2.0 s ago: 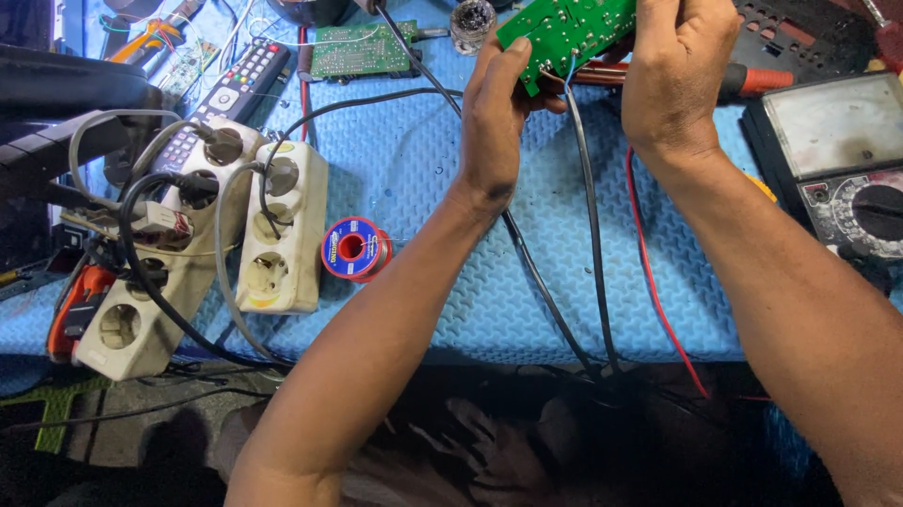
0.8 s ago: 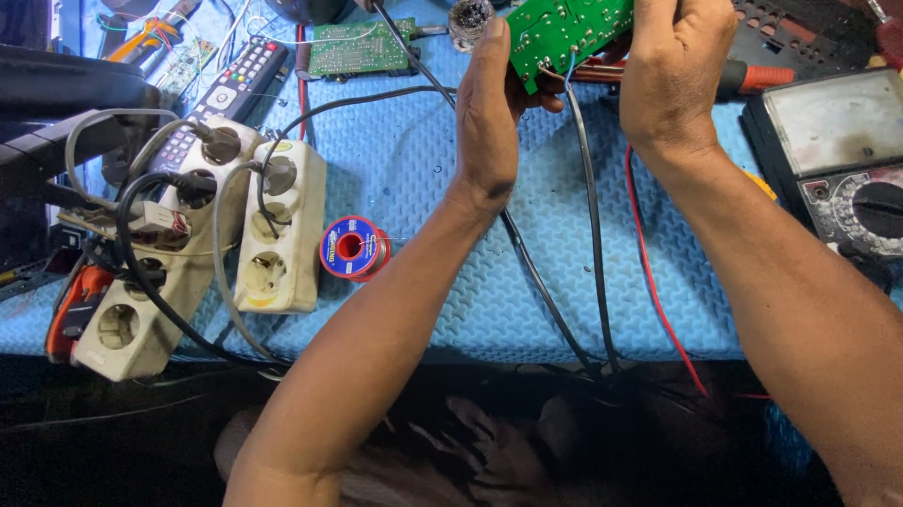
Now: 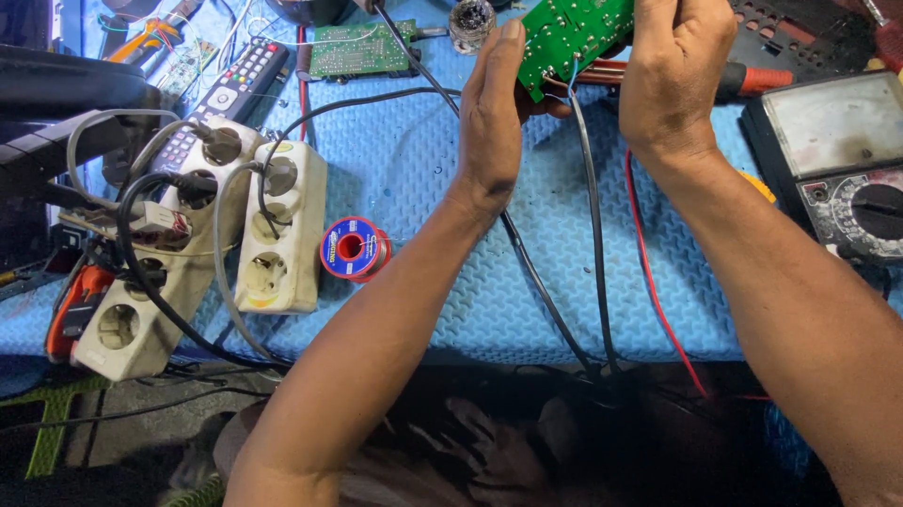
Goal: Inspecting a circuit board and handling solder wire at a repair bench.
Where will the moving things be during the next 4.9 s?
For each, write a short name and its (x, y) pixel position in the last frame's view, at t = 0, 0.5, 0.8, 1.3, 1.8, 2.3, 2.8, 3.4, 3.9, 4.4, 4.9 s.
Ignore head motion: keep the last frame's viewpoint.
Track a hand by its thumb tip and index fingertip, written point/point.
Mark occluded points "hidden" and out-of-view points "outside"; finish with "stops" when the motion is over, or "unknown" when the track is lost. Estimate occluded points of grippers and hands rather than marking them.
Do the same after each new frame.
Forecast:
green circuit board with connector panel and attached cord: (571, 34) (575, 47) (575, 48) (577, 56) (581, 55) outside outside outside outside stops
left hand: (511, 35)/(553, 23) (523, 34)/(574, 43) (531, 39)/(575, 55) (529, 35)/(592, 60) (531, 44)/(543, 14) (480, 28)/outside (457, 26)/outside (445, 13)/outside (454, 6)/outside (454, 20)/outside (458, 10)/(524, 1)
right hand: outside/(678, 37) outside/(673, 32) outside/(675, 35) outside/(661, 40) outside/(672, 42) outside outside outside outside outside outside

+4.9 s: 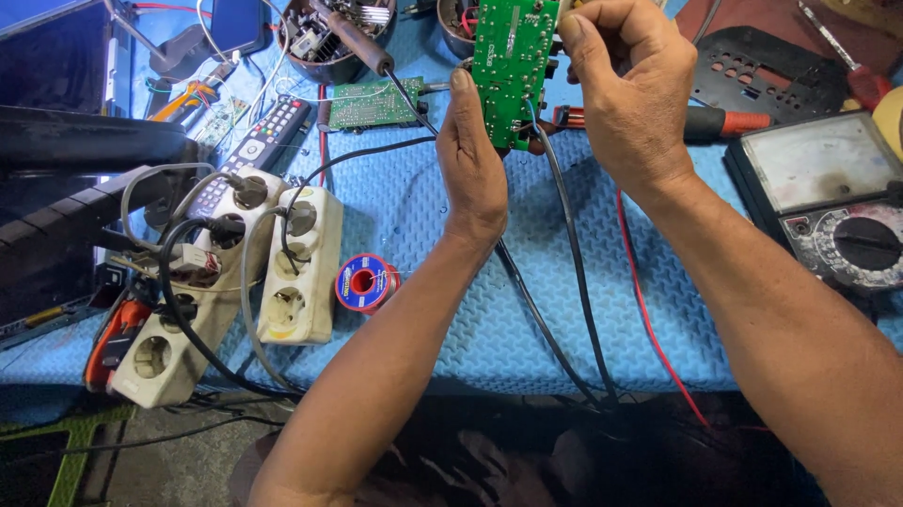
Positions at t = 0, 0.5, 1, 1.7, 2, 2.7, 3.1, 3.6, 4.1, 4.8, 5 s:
green circuit board with connector panel and attached cord: (514, 66) (514, 67) (510, 74) (506, 71) (513, 69) (518, 68) (500, 64) (515, 61) (492, 88) stops
left hand: (456, 82)/(514, 71) (458, 90)/(474, 60) (458, 83)/(523, 80) (454, 83)/(509, 66) (456, 82)/(519, 76) (459, 80)/(524, 72) (450, 90)/(456, 63) (436, 63)/(505, 57) (415, 80)/(491, 57) (409, 83)/(488, 60) (408, 84)/(486, 58)
right hand: (570, 16)/(567, 32) (573, 18)/(572, 24) (585, 15)/(584, 18) (560, 33)/(561, 25) (561, 30)/(564, 26) (577, 31)/(577, 26) (502, 92)/(539, 13) (522, 82)/(529, 34) (525, 116)/(517, 63) (565, 38)/(568, 68) (564, 37)/(569, 66)

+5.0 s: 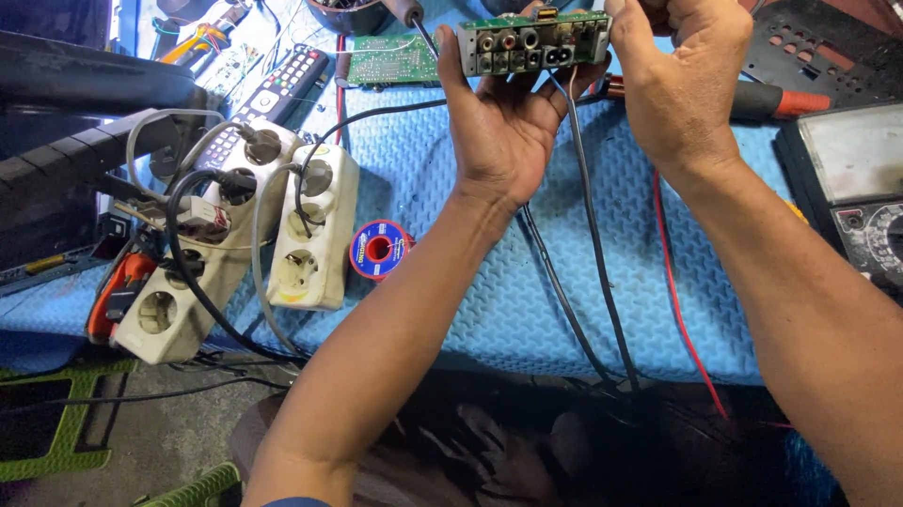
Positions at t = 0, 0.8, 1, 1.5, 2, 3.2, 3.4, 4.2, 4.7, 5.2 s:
right hand: outside/(623, 25) outside/(625, 23) outside/(627, 29) outside/(630, 24) outside/(639, 34) outside/(640, 34) outside/(634, 29) outside/(638, 35) outside/(635, 32) (576, 34)/(572, 27)

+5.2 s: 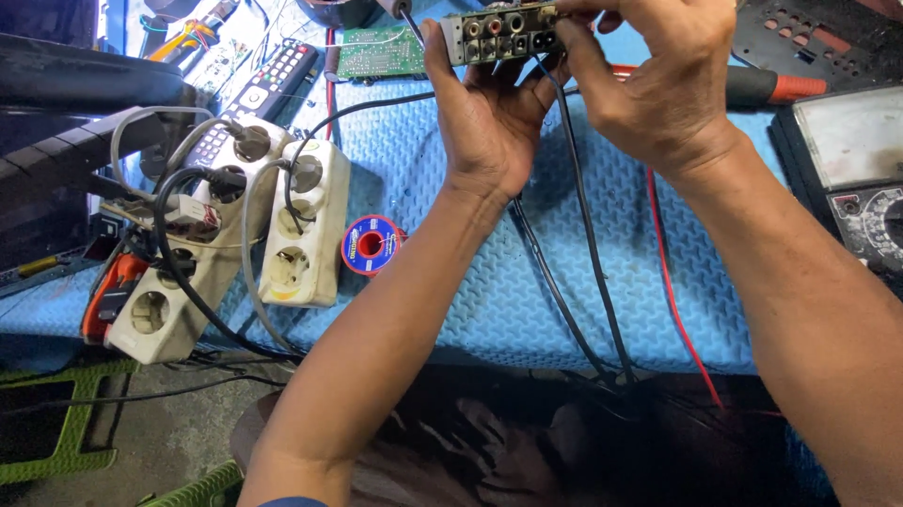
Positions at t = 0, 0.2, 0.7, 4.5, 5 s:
left hand: (426, 29)/(507, 5) (428, 29)/(510, 5) (429, 28)/(511, 9) (419, 34)/outside (419, 35)/outside

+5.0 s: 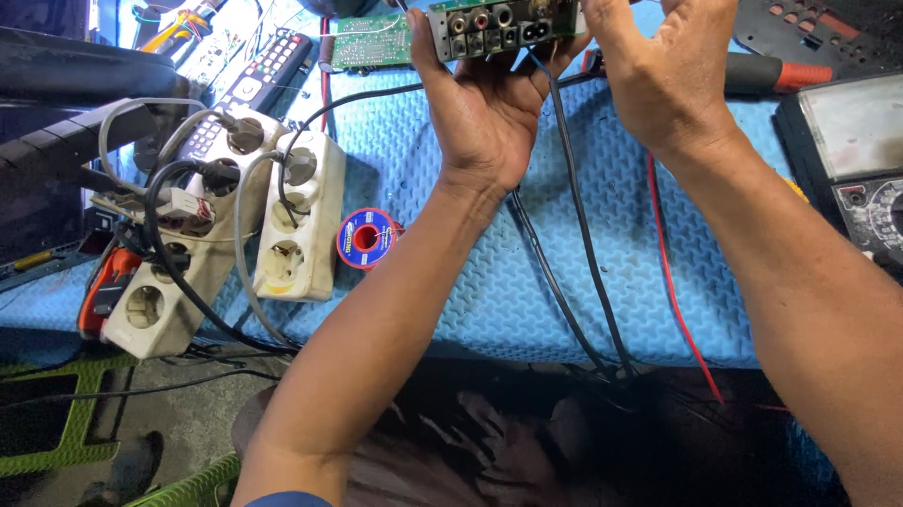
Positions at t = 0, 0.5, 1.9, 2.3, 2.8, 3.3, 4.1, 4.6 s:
left hand: (413, 21)/outside (423, 19)/outside (442, 12)/(521, 9) (440, 11)/(520, 12) (435, 9)/(524, 11) (450, 5)/(512, 14) stops

